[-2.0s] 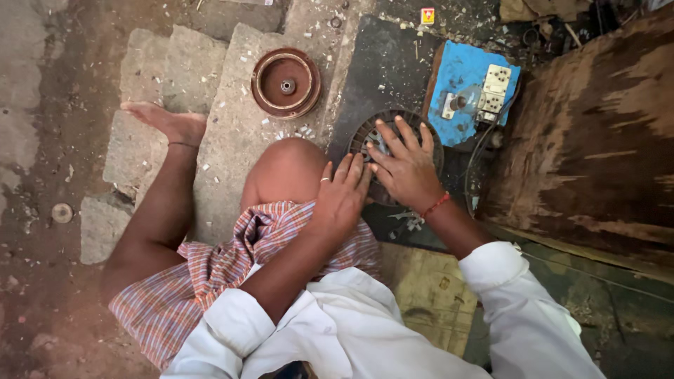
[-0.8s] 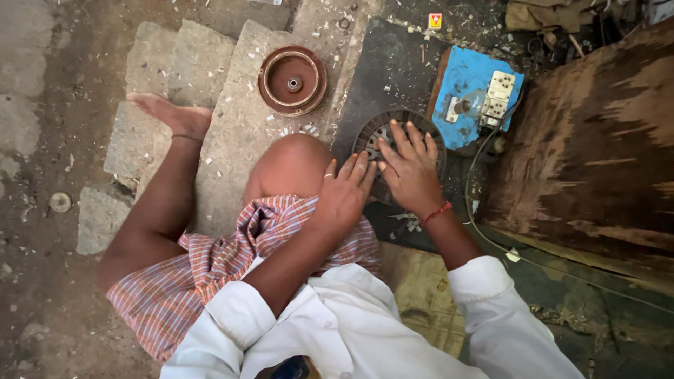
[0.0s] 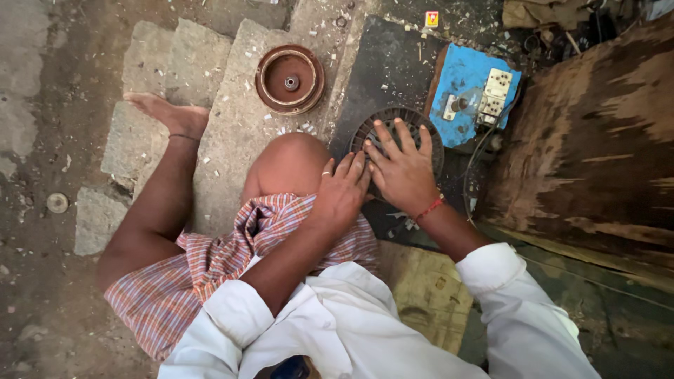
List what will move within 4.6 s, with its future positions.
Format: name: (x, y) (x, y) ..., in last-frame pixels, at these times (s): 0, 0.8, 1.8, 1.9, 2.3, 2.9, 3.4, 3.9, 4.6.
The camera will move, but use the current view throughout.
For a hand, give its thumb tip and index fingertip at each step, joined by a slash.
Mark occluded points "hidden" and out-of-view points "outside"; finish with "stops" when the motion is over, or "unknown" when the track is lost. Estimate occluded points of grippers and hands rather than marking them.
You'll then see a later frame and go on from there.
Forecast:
left hand: (369, 197)/(368, 165) (369, 195)/(369, 161) (359, 186)/(365, 162) (359, 187)/(366, 162) (360, 192)/(363, 165) (356, 189)/(361, 163) (365, 193)/(366, 160) (362, 192)/(366, 160) (353, 189)/(365, 161)
right hand: (372, 167)/(368, 144) (373, 164)/(372, 139) (367, 165)/(364, 143) (370, 167)/(366, 145) (367, 168)/(364, 146) (363, 166)/(365, 143) (371, 165)/(371, 143) (379, 176)/(383, 149) (375, 164)/(379, 140)

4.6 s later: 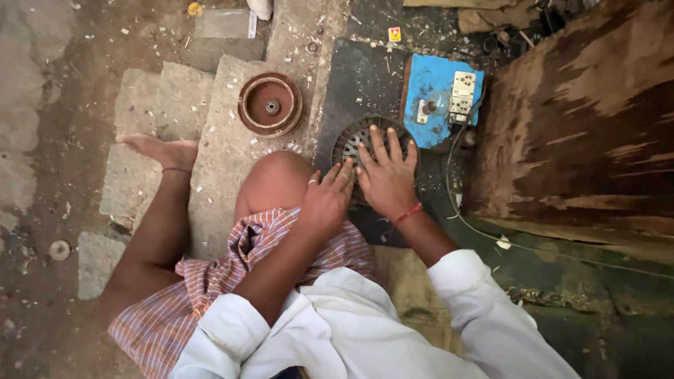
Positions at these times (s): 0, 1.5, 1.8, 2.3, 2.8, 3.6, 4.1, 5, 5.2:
right hand: (360, 172)/(361, 149) (352, 163)/(369, 138) (355, 160)/(366, 136) (353, 154)/(360, 130) (357, 158)/(361, 134) (360, 159)/(360, 135) (361, 165)/(361, 136) stops

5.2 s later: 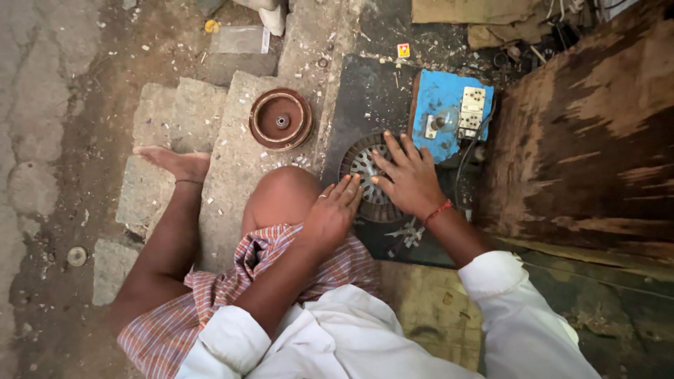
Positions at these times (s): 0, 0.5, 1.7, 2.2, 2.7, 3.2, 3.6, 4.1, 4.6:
left hand: (348, 210)/(359, 185) (346, 213)/(357, 189) (361, 225)/(362, 186) (358, 223)/(359, 191) (361, 225)/(361, 188) (352, 217)/(358, 191) (357, 222)/(360, 192) (359, 229)/(361, 192) (359, 228)/(360, 192)
right hand: (372, 179)/(373, 153) (372, 178)/(379, 148) (363, 178)/(374, 153) (362, 179)/(373, 158) (359, 180)/(371, 159) (357, 178)/(373, 152) (359, 179)/(371, 157) stops

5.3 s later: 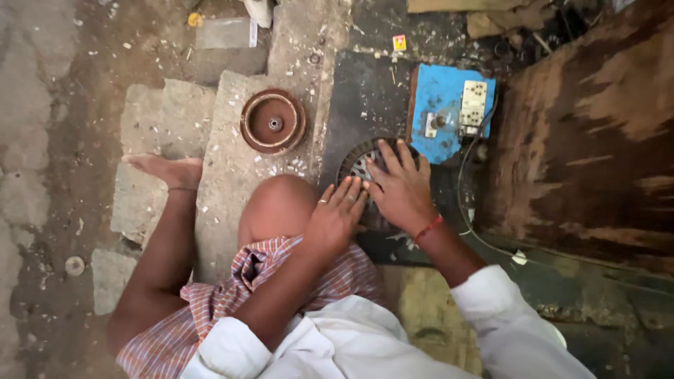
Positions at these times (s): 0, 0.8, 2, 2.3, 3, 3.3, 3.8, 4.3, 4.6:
left hand: (361, 230)/(364, 190) (357, 225)/(363, 191) (358, 225)/(361, 192) (359, 224)/(363, 192) (351, 218)/(361, 190) (354, 219)/(364, 190) (354, 218)/(366, 188) (360, 224)/(367, 189) (361, 222)/(367, 185)
right hand: (365, 184)/(366, 162) (364, 180)/(366, 158) (363, 181)/(366, 160) (363, 180)/(367, 158) (364, 177)/(364, 156) (372, 170)/(368, 157) (372, 161)/(369, 155) (374, 174)/(370, 166) (369, 181)/(369, 165)

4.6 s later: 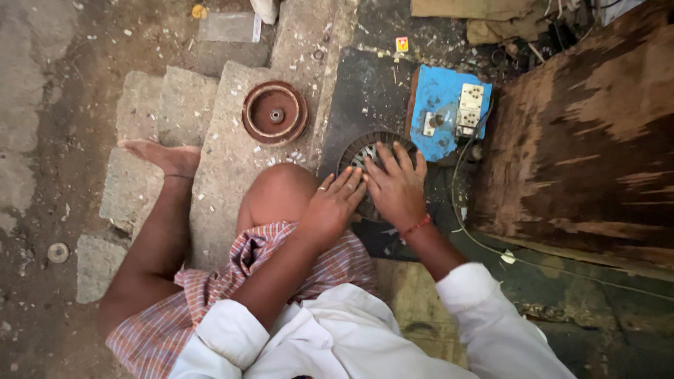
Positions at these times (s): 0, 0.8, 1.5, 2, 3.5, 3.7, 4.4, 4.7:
right hand: (367, 176)/(367, 160) (361, 177)/(363, 157) (361, 178)/(362, 157) (360, 179)/(359, 161) (361, 181)/(357, 161) (362, 190)/(360, 169) stops

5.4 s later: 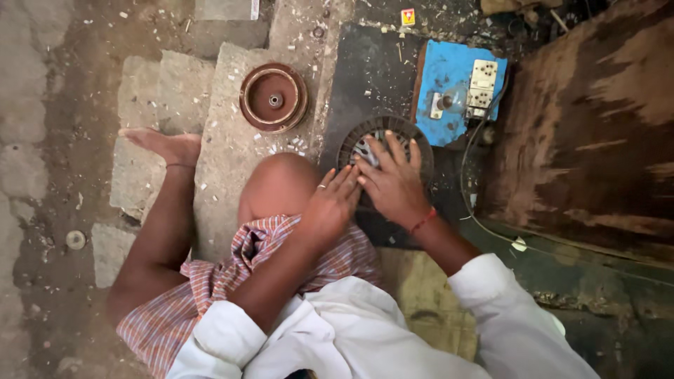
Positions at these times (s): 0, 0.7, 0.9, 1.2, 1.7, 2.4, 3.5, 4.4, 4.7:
right hand: (363, 179)/(359, 160) (361, 180)/(356, 159) (363, 180)/(357, 159) (367, 177)/(363, 153) (365, 179)/(354, 156) (370, 182)/(363, 161) (370, 161)/(369, 156) (367, 161)/(368, 155) (373, 168)/(365, 161)

